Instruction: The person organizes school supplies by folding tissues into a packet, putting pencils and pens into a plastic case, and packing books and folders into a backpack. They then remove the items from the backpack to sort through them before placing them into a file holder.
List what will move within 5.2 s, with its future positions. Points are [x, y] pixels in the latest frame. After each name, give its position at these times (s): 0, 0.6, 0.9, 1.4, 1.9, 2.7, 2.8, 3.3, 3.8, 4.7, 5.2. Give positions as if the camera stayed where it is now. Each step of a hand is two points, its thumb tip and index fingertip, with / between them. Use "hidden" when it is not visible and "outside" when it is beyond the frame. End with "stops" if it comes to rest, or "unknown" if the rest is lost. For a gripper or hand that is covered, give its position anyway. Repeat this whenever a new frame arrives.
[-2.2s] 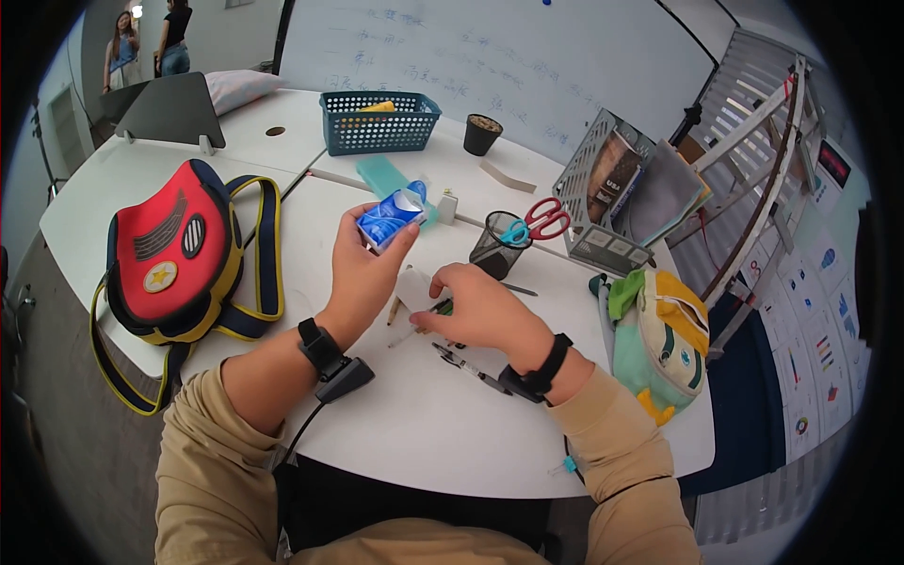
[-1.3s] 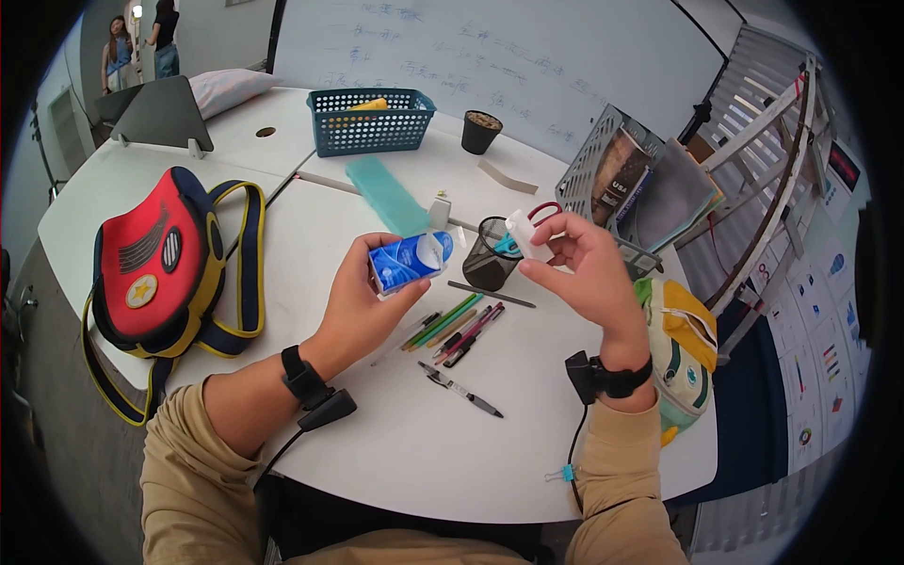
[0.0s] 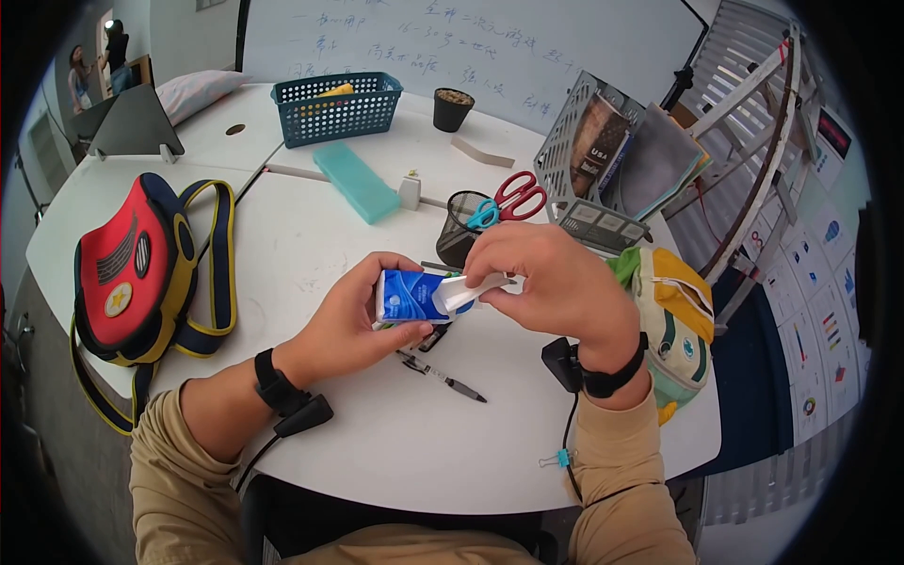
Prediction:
blue tissue packet: [414, 297] [413, 294] [402, 282] [406, 283] [404, 284] [399, 280] [400, 280] [397, 273] [370, 244] [340, 227] [343, 232]
folded white tissue: [470, 290] [464, 291] [451, 276] [442, 280] [436, 281] [429, 277] [430, 277] [422, 265] [393, 230] [360, 215] [364, 218]
folded white tissue: hidden hidden hidden hidden hidden hidden hidden hidden hidden [369, 289] [410, 241]
left hand: [427, 335]/[418, 274] [428, 329]/[417, 273] [421, 313]/[406, 258] [421, 316]/[407, 257] [421, 315]/[405, 256] [421, 313]/[398, 251] [421, 314]/[399, 250] [415, 305]/[393, 248] [391, 268]/[362, 226] [366, 238]/[331, 211] [370, 243]/[334, 214]
right hand: [489, 295]/[481, 282] [469, 310]/[459, 285] [462, 273]/[463, 240] [445, 272]/[454, 253] [447, 274]/[452, 257] [440, 270]/[451, 247] [439, 269]/[447, 246] [449, 267]/[465, 268] [451, 226]/[455, 245] [376, 330]/[374, 310] [420, 260]/[433, 250]

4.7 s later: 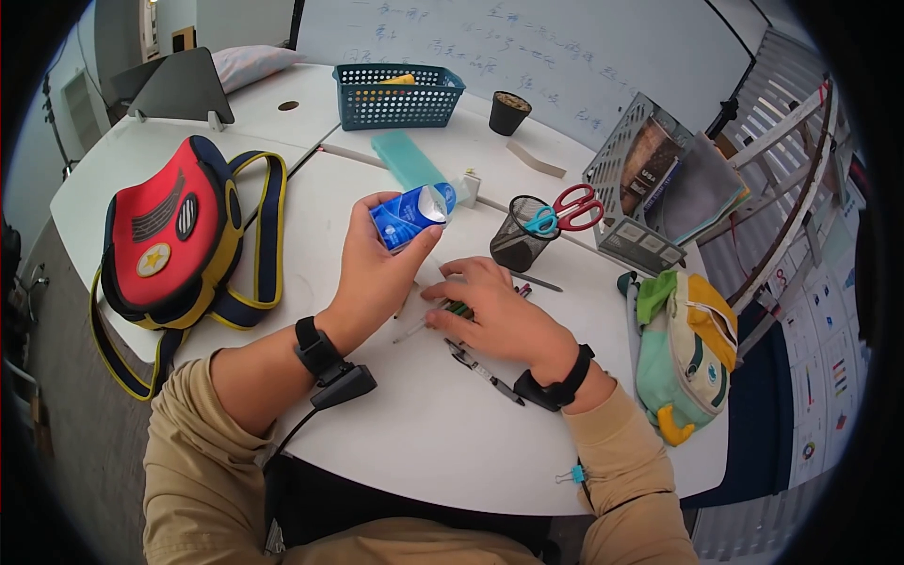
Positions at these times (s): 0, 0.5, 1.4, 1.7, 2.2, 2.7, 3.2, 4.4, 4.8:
blue tissue packet: [410, 215] [412, 219] [447, 257] [451, 261] [457, 272] [459, 274] [462, 280] stops
folded white tissue: [428, 280] [476, 238] [499, 262] [503, 267] [516, 271] [518, 267] [511, 275] [526, 287] [523, 288]
left hand: [437, 229]/[401, 197] [439, 234]/[403, 201] [471, 283]/[449, 237] [470, 290]/[449, 244] [475, 308]/[455, 251] [481, 310]/[456, 258] [483, 317]/[455, 263] [470, 309]/[465, 255] [475, 315]/[463, 261]
right hand: [432, 321]/[429, 301] [484, 257]/[497, 249] [511, 282]/[520, 261] [512, 280]/[519, 263] [533, 287]/[533, 267] [517, 292]/[530, 269] [511, 284]/[518, 272] [529, 312]/[515, 280] [529, 316]/[515, 280]

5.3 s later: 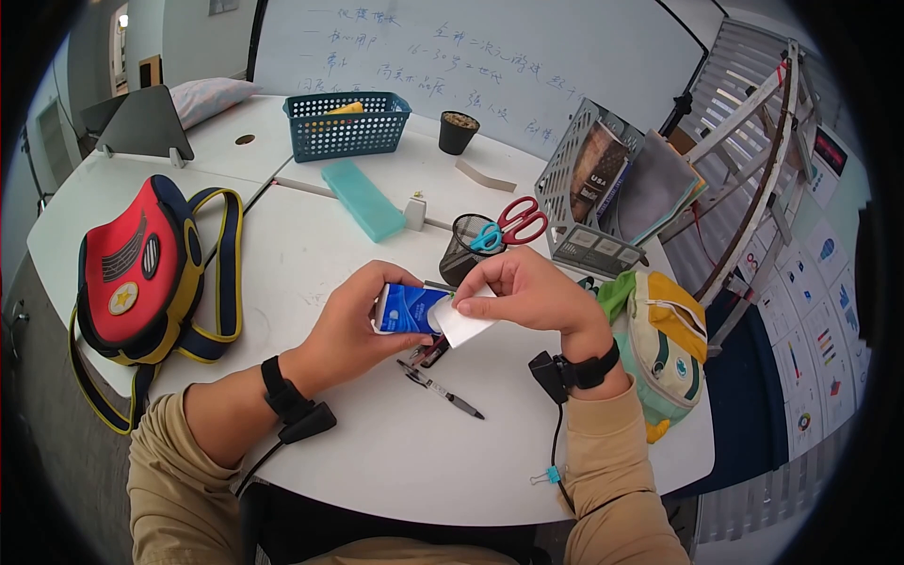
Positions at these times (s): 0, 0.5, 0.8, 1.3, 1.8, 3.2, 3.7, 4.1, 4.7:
blue tissue packet: [412, 309] [415, 312] [417, 316] [415, 312] [407, 300] [402, 289] stops
folded white tissue: [462, 315] [463, 299] [460, 301] [449, 300] [457, 299] [447, 280] [445, 284] [439, 282] [431, 283]
left hand: [425, 345]/[413, 288] [426, 346]/[413, 291] [424, 350]/[414, 298] [427, 346]/[411, 293] [419, 330]/[402, 279] [410, 320]/[394, 267] stops
right hand: [464, 313]/[458, 305] [457, 296]/[450, 276] [453, 296]/[449, 276] [443, 291]/[444, 276] [450, 299]/[453, 283] [444, 283]/[453, 254] [444, 291]/[454, 261] [451, 284]/[458, 258] [443, 290]/[447, 283]

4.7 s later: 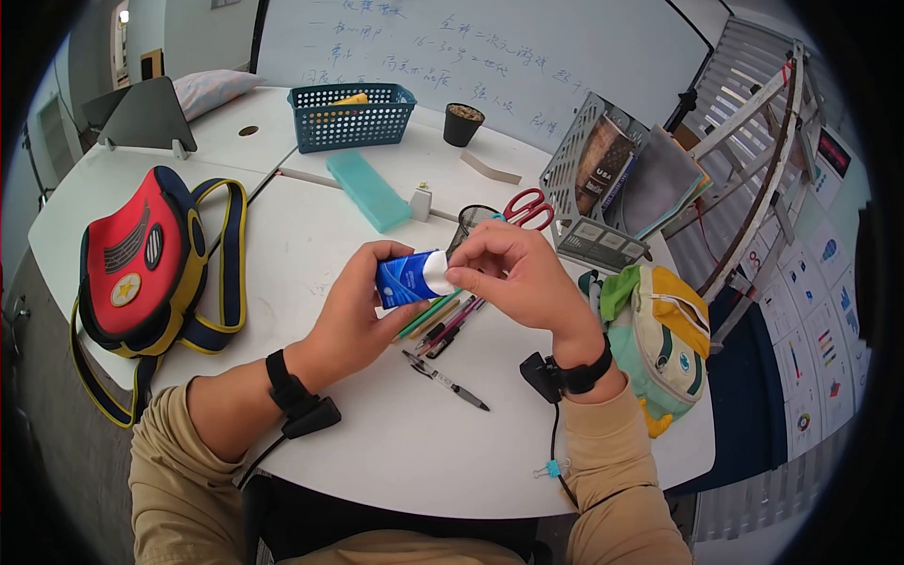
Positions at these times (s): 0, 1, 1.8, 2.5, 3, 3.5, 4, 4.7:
blue tissue packet: [411, 278] [409, 276] [414, 285] [411, 286] [412, 287] [413, 281] [501, 247] [561, 293]
left hand: [415, 310]/[405, 256] [418, 308]/[401, 252] [422, 314]/[411, 258] [422, 315]/[407, 258] [426, 319]/[413, 255] [423, 314]/[409, 252] [397, 275]/[382, 234] [385, 268]/[374, 232]
right hand: [451, 280]/[455, 273] [447, 269]/[462, 266] [431, 287]/[443, 287] [426, 297]/[437, 289] [414, 292]/[428, 272] [420, 276]/[432, 269] [509, 245]/[516, 221] [547, 292]/[564, 285]

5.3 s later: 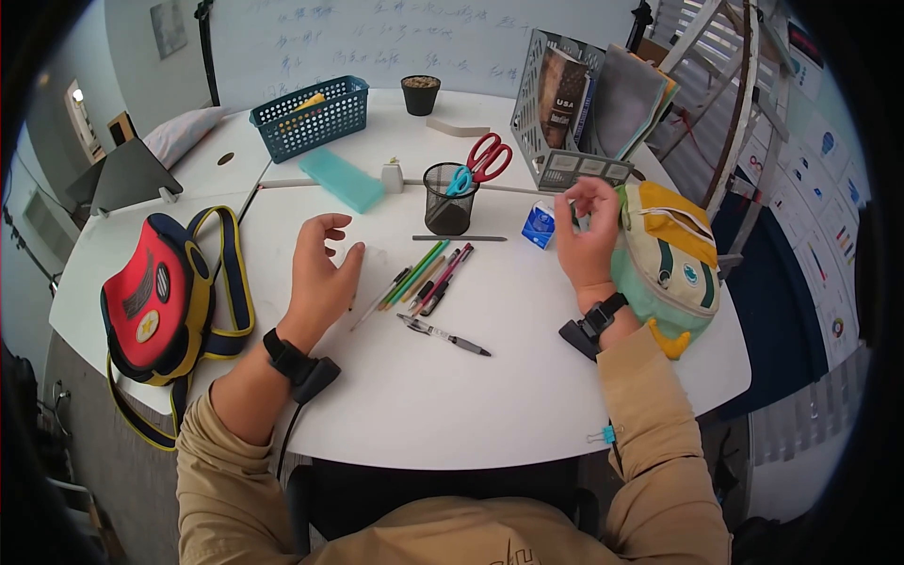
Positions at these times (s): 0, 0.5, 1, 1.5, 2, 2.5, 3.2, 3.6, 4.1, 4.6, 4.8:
gray pencil: [459, 237] [459, 238] [459, 220] [435, 252] [435, 248] [444, 229] [484, 250] [486, 249] [468, 221] [479, 189] [495, 183]
pink pencil: [439, 278] [439, 278] [439, 278] [439, 278] [439, 278] [439, 278] [439, 278] [448, 274] [453, 274] [449, 271] [437, 246]
beige wooden pencil: [353, 287] [356, 266] [361, 267] hidden hidden hidden [377, 260] stops
left hand: [358, 250]/[346, 223] [361, 275]/[353, 254] [363, 271]/[358, 251] [391, 265]/[392, 248] [379, 248]/[379, 264] [402, 272]/[394, 255] [419, 315]/[410, 308] [414, 310]/[407, 306] [408, 301]/[406, 295] [404, 289]/[398, 286] [391, 270]/[383, 271]
right hand: [553, 202]/[574, 182] [500, 255]/[495, 230] [509, 237]/[499, 230] [488, 251]/[477, 245] [489, 238]/[482, 241] [501, 223]/[494, 231] [528, 205]/[520, 222] [529, 206]/[523, 221] [522, 224]/[517, 224] [501, 238]/[492, 219] [501, 237]/[494, 221]

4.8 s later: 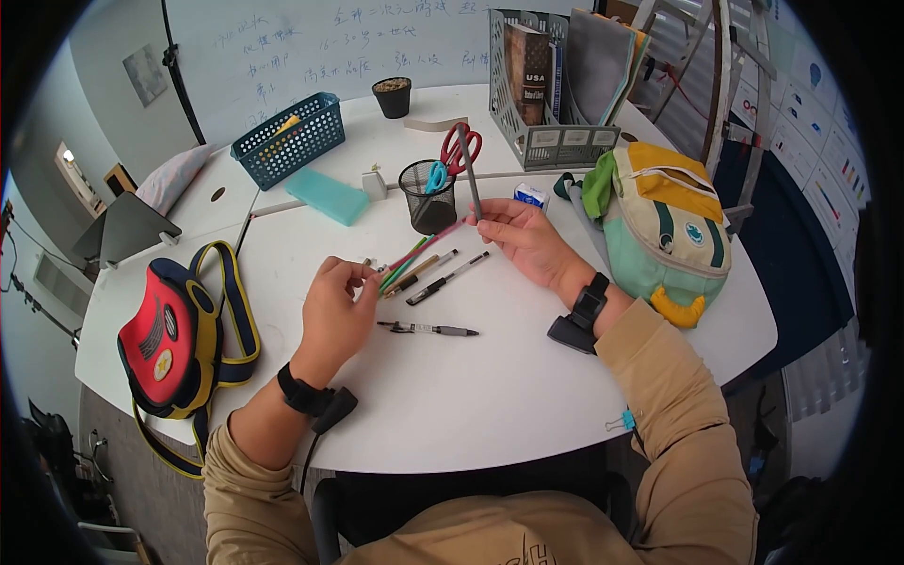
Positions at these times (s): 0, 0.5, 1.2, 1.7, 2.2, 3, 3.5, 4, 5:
gray pencil: [469, 172] [490, 225] [492, 210] [493, 210] [482, 223] [473, 243] [468, 244] [470, 248] [450, 251]
pink pencil: [422, 246] [456, 240] [487, 224] [494, 219] [483, 229] [472, 242] [470, 243] [467, 246] [453, 254]
teal pencil: [404, 264] [404, 264] [395, 265] [398, 240] [359, 237] [400, 231] [452, 251] [453, 251] [441, 250]
left hand: [376, 278]/[369, 280] [400, 280]/[396, 286] [376, 299]/[372, 289] [365, 277]/[359, 272] [380, 272]/[382, 273] [400, 290]/[394, 276] [409, 301]/[408, 288] [417, 306]/[419, 285] [395, 294]/[403, 269]
right hand: [481, 226]/[472, 211] [462, 253]/[449, 235] [474, 230]/[470, 240] [478, 224]/[471, 234] [473, 224]/[464, 242] [455, 259]/[454, 260] [447, 256]/[437, 259] [447, 259]/[437, 260] [455, 233]/[444, 241]

